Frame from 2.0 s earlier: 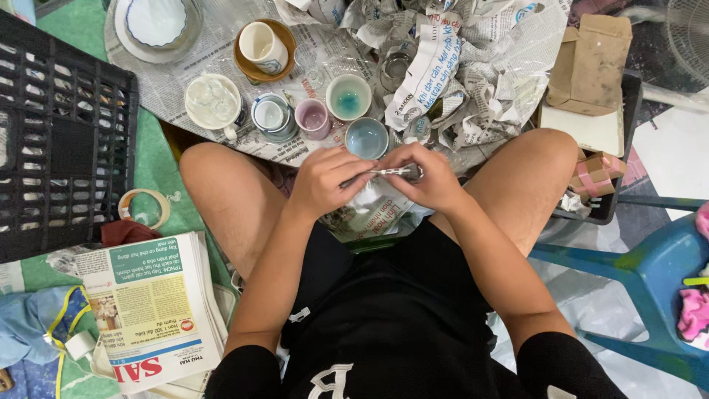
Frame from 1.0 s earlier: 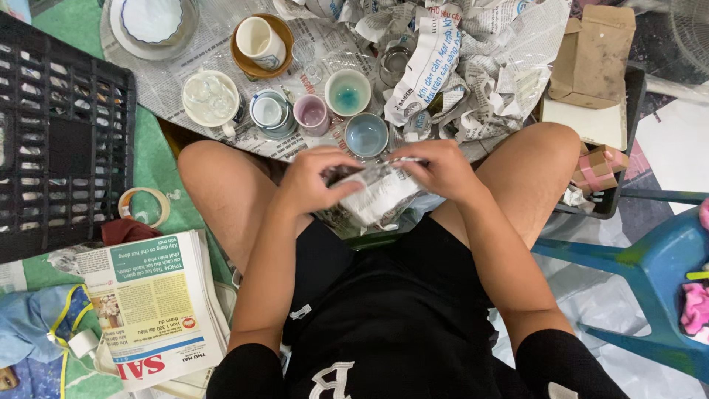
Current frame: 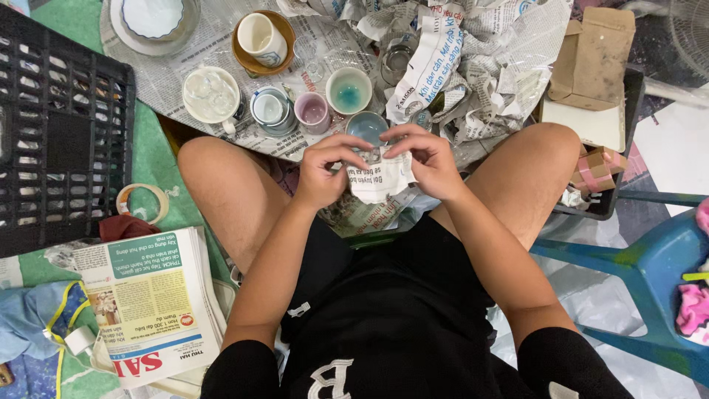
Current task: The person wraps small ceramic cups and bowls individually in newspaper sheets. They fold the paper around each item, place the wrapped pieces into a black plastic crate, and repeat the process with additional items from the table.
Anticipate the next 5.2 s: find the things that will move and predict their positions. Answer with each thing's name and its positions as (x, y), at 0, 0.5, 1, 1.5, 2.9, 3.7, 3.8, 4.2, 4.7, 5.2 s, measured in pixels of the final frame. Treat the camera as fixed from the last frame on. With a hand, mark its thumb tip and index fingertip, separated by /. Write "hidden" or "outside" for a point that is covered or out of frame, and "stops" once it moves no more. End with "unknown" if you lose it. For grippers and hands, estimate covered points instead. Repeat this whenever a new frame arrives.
small torn newspaper piece: (380, 176) (378, 169) (374, 171) (375, 181) (377, 161) (311, 194) (284, 208) outside hidden hidden
left hand: (355, 164)/(364, 163) (346, 163)/(362, 144) (354, 148)/(354, 143) (367, 158)/(365, 151) (350, 163)/(366, 163) (282, 201)/(276, 188) (252, 210)/(244, 200) outside outside/(4, 185) (78, 108)/(52, 86)
right hand: (397, 159)/(387, 155) (391, 159)/(394, 132) (392, 149)/(390, 143) (383, 156)/(382, 150) (403, 159)/(391, 154) (337, 182)/(328, 168) (317, 200)/(305, 180) (285, 262)/(258, 241) (286, 268)/(262, 245) (300, 235)/(280, 211)

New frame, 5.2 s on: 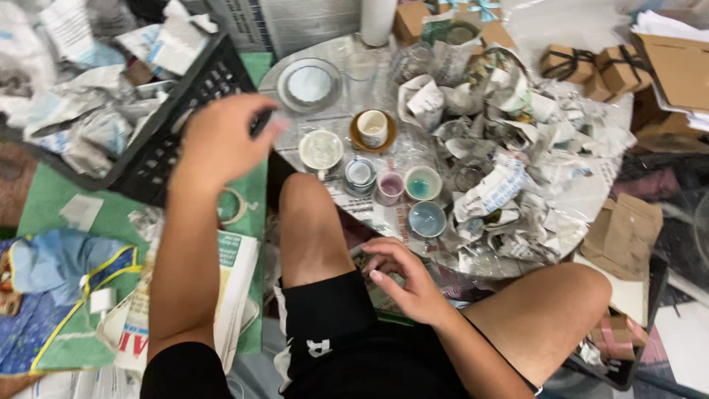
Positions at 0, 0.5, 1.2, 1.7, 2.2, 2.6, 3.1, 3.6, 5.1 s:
newspaper sheet with red Saigon masthead: (422, 102) (422, 102) (410, 103) (412, 112) (429, 91) (455, 123) (424, 188) (425, 244) (506, 285)
left hand: (283, 129)/(272, 110) (414, 149)/(422, 124) (418, 174)/(427, 147) (414, 177)/(428, 153) (415, 179)/(422, 163) (420, 172)/(416, 151) (412, 204)/(407, 151) (413, 252)/(435, 225) (407, 192)/(404, 141)
right hand: (374, 275)/(365, 251) (417, 225)/(415, 201) (414, 128)/(427, 91) (427, 125)/(426, 102) (433, 109)/(441, 85) (470, 139)/(481, 113) (487, 192)/(485, 174) (457, 256)/(461, 244) (585, 220)/(564, 239)

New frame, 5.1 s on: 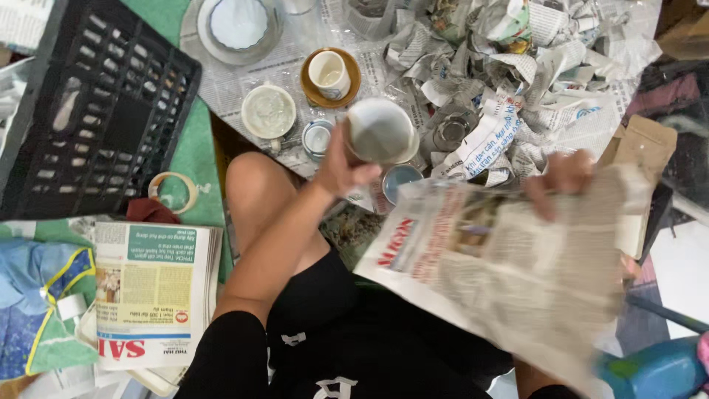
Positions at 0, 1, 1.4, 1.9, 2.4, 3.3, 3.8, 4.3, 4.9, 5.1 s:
newspaper sheet with red Saigon masthead: (498, 260) (397, 234) (392, 228) (396, 209) (403, 183) (411, 196) (380, 178) (393, 203) (413, 202) (406, 204)
gray-brown ceramic cup with pale interior: (379, 132) (283, 59) stops
left hand: (382, 169)/(374, 102) (297, 80)/(269, 39) (294, 78)/(268, 35) (308, 124)/(307, 107) (370, 172)/(372, 166) (369, 174)/(372, 170) (342, 154)/(344, 146) (353, 177)/(353, 165) (359, 219)/(374, 201) (343, 196)/(361, 185)
right hand: (591, 184)/(566, 204) (447, 189)/(454, 202) (483, 174)/(450, 202) (459, 304)/(454, 294) (446, 190)/(490, 157) (521, 158)/(503, 146) (430, 178)/(424, 179) (446, 180)/(452, 168) (448, 178)/(492, 133) (441, 185)/(484, 136)

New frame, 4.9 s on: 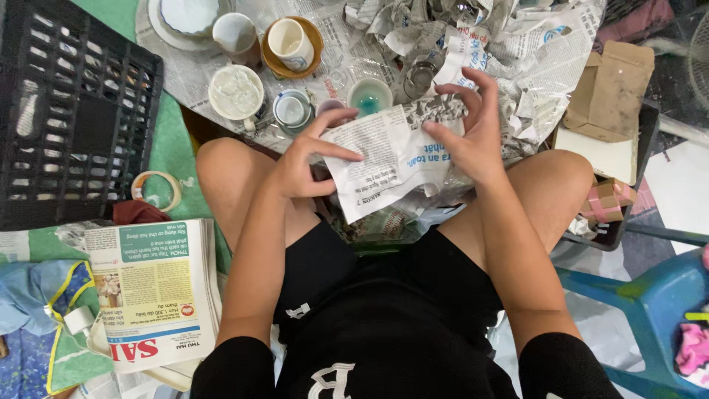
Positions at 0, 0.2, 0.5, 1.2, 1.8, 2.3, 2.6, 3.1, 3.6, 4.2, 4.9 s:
newspaper sheet with red Saigon masthead: (393, 157) (385, 158) (370, 192) (386, 185) (404, 169) (382, 195) (398, 183) (388, 187) (375, 165) (375, 141) (388, 152)
left hand: (341, 183)/(353, 162) (316, 156)/(336, 145) (365, 164)/(360, 154) (365, 153)/(360, 145) (364, 147)/(358, 125) (380, 155)/(373, 149) (371, 151)/(364, 148) (362, 165)/(360, 149) (352, 149)/(342, 144) (344, 129)/(339, 136) (334, 138)/(345, 139)
right hand: (426, 127)/(463, 71) (420, 136)/(455, 74) (385, 177)/(392, 112) (422, 125)/(419, 121) (435, 123)/(432, 118) (397, 149)/(396, 143) (434, 120)/(431, 116) (412, 133)/(409, 127) (421, 144)/(425, 140) (401, 134)/(398, 126) (434, 126)/(422, 121)

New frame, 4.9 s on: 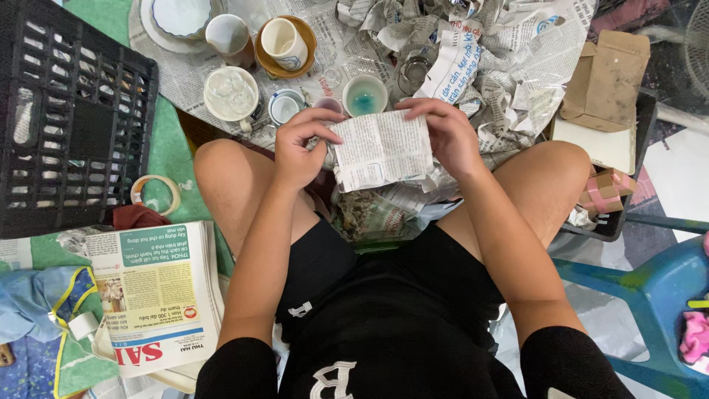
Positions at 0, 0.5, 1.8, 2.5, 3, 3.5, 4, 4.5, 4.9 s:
newspaper sheet with red Saigon masthead: (381, 150) (370, 168) (377, 169) (374, 166) (374, 139) (376, 150) (373, 150) (372, 165) (380, 167)
left hand: (327, 138)/(338, 138) (355, 141)/(355, 133) (351, 151)/(348, 144) (356, 155)/(347, 148) (347, 142)/(339, 136) (332, 147)/(346, 149) (346, 161)/(354, 142) (363, 152)/(361, 139) (365, 167)/(363, 152)
right hand: (427, 122)/(414, 117) (385, 150)/(385, 116) (402, 128)/(399, 122) (402, 152)/(405, 144) (394, 135)/(391, 119) (411, 136)/(403, 140) (388, 142)/(388, 118) (386, 137)/(385, 136) (393, 138)/(384, 134)

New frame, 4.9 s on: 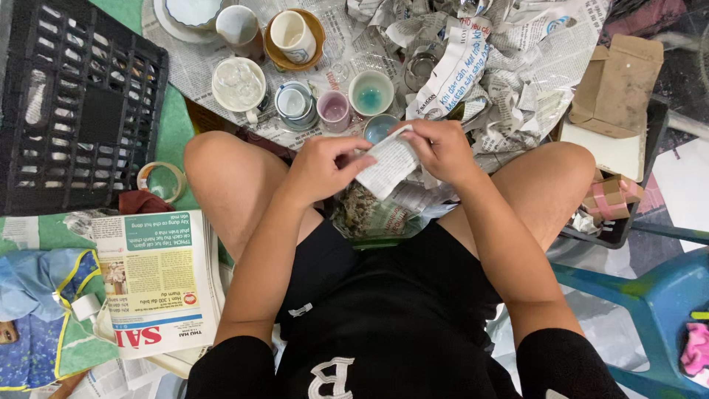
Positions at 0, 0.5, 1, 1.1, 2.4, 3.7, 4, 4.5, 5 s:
newspaper sheet with red Saigon masthead: (388, 163) (376, 136) (381, 153) (376, 149) (386, 149) (352, 133) (181, 141) outside hidden
left hand: (373, 162)/(371, 147) (364, 146)/(360, 132) (353, 147)/(372, 145) (350, 146)/(369, 147) (372, 141)/(374, 131) (335, 129)/(333, 118) (166, 150)/(149, 142) outside outside
right hand: (402, 134)/(393, 130) (391, 141)/(389, 130) (394, 147)/(391, 143) (404, 138)/(390, 131) (396, 131)/(393, 127) (379, 141)/(376, 99) (320, 201)/(307, 143) (253, 265)/(219, 222) (272, 228)/(242, 192)

